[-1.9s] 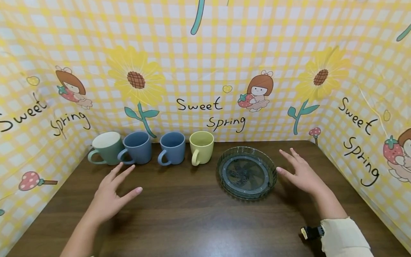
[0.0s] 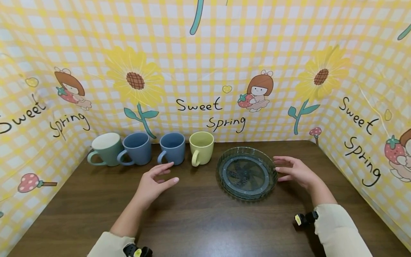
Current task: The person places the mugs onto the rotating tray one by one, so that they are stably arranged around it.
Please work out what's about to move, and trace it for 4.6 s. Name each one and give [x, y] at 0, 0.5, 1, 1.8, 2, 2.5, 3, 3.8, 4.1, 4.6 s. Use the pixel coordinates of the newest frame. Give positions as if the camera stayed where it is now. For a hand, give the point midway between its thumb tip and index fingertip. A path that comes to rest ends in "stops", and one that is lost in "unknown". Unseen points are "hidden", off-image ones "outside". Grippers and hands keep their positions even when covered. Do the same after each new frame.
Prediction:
light green mug: [202, 148] [202, 148] [202, 148] [202, 148] [202, 148] [201, 148] [205, 149] [208, 145] [211, 144] [217, 144]
left hand: [170, 170] [179, 167] [185, 164] [191, 162] [189, 162] [187, 160] [188, 160] [190, 156] [191, 154] [195, 151]

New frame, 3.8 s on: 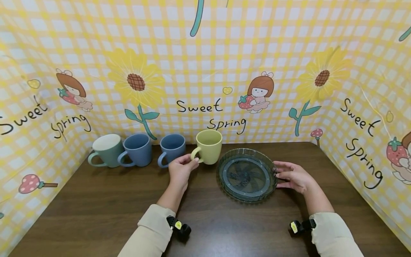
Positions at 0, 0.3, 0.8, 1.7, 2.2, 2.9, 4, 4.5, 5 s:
light green mug: [209, 146] [212, 146] [218, 146] [233, 144] [240, 148] [242, 150] stops
left hand: [190, 157] [192, 155] [196, 153] [208, 149] [215, 150] [217, 151] [213, 154] [209, 159] [206, 162]

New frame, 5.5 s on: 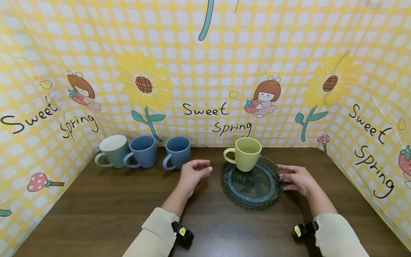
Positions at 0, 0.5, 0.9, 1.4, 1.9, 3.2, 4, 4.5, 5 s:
left hand: [204, 165] [198, 166] [192, 166] [184, 168] [174, 167] [159, 165] [162, 164] stops

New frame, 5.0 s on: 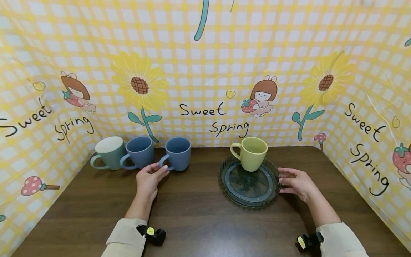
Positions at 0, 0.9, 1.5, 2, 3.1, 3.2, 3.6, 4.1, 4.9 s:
blue mug: [178, 153] [190, 154] [197, 152] [204, 150] [216, 151] [218, 152] [223, 153] [230, 153] [232, 159]
left hand: [160, 164] [166, 162] [174, 160] [179, 157] [190, 156] [192, 156] [198, 156] [207, 161] [216, 171]

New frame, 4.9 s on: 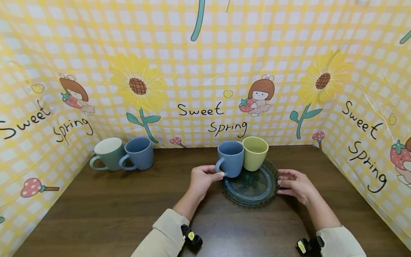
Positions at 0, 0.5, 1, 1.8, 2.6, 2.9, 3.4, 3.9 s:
blue mug: [231, 158] [233, 159] [234, 158] [235, 156] [236, 155] [240, 154] stops
left hand: [215, 171] [215, 172] [214, 170] [214, 165] [212, 162] [209, 162] [202, 163] [198, 166]

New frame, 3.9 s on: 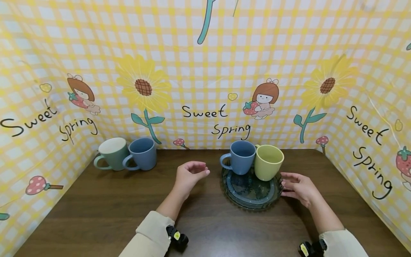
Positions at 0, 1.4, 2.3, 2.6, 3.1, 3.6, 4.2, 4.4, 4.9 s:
left hand: [201, 167] [173, 169] [150, 170] [142, 171] [130, 170] [122, 166] [120, 164] [122, 164] [124, 164]

